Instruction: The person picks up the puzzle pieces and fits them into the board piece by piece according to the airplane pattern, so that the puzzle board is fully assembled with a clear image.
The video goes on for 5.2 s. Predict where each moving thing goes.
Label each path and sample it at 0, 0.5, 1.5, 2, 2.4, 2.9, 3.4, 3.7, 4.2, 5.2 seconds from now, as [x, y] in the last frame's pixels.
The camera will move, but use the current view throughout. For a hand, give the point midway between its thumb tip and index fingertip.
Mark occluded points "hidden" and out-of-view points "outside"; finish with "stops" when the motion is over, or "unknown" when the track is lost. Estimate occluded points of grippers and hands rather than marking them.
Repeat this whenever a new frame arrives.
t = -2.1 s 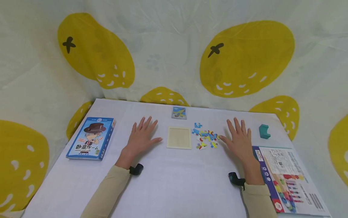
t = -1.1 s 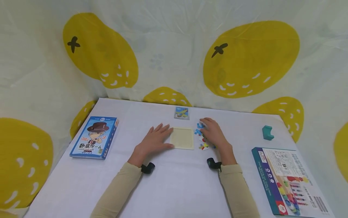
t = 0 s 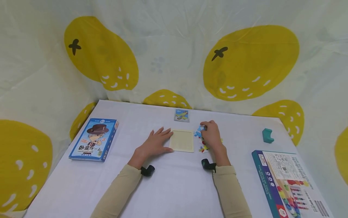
blue puzzle piece with white cloud: [202, 128] [202, 129] [200, 131] [185, 135] [181, 135] [180, 136] [178, 135] stops
right hand: [205, 128] [205, 128] [204, 131] [189, 133] [186, 135] [185, 136] [183, 134] [182, 134] [180, 134] [186, 134]

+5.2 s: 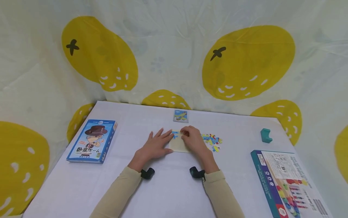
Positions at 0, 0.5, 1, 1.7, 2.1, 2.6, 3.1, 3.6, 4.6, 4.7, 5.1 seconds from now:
sky-blue puzzle piece: [197, 134] [196, 133] [196, 135] [197, 134] [196, 132] [189, 134] [184, 134] [180, 134] stops
right hand: [185, 134] [198, 132] [201, 134] [201, 135] [201, 132] [195, 133] [189, 134] [186, 133] stops

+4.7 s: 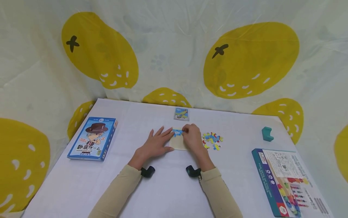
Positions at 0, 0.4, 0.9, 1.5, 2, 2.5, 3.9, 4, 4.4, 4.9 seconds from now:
blue puzzle piece with red and yellow tail: [213, 134] [213, 134] [213, 134] [213, 134] [213, 134] [213, 134] [202, 137] [200, 137] [193, 134] [191, 132]
right hand: [186, 132] [187, 132] [188, 132] [194, 134] [212, 133] [217, 136] [207, 134] [205, 135] [201, 134] [198, 132]

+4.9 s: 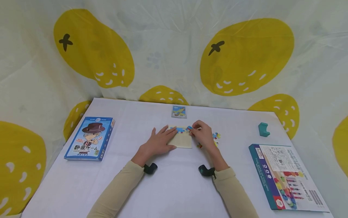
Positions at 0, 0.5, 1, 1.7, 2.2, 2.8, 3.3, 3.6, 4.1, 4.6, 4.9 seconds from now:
blue and yellow puzzle piece: [205, 133] [205, 133] [205, 133] [205, 133] [205, 133] [205, 133] [205, 133] [205, 133] [205, 132] [199, 134] [194, 134]
right hand: [195, 129] [192, 128] [190, 129] [190, 131] [191, 130] [206, 125] [209, 131] [209, 132] [210, 131] [202, 131] [198, 134]

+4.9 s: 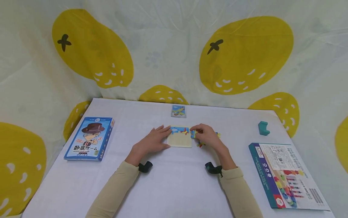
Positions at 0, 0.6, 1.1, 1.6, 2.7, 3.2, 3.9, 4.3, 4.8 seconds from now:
blue and yellow puzzle piece: [194, 134] [184, 135] [176, 134] stops
right hand: [197, 133] [188, 134] [180, 135] [178, 134] [178, 135] [179, 135] [184, 134] [193, 132] [207, 130]

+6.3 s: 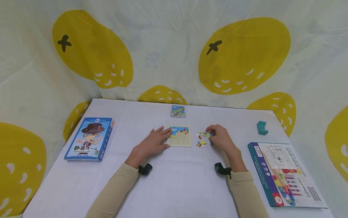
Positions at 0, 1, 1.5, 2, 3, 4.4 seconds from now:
yellow puzzle piece with dark blue markings: [209, 134] [204, 133] [194, 135] [186, 136] [179, 136] [180, 135]
right hand: [212, 135] [207, 134] [198, 133] [190, 133] [184, 132] [186, 133]

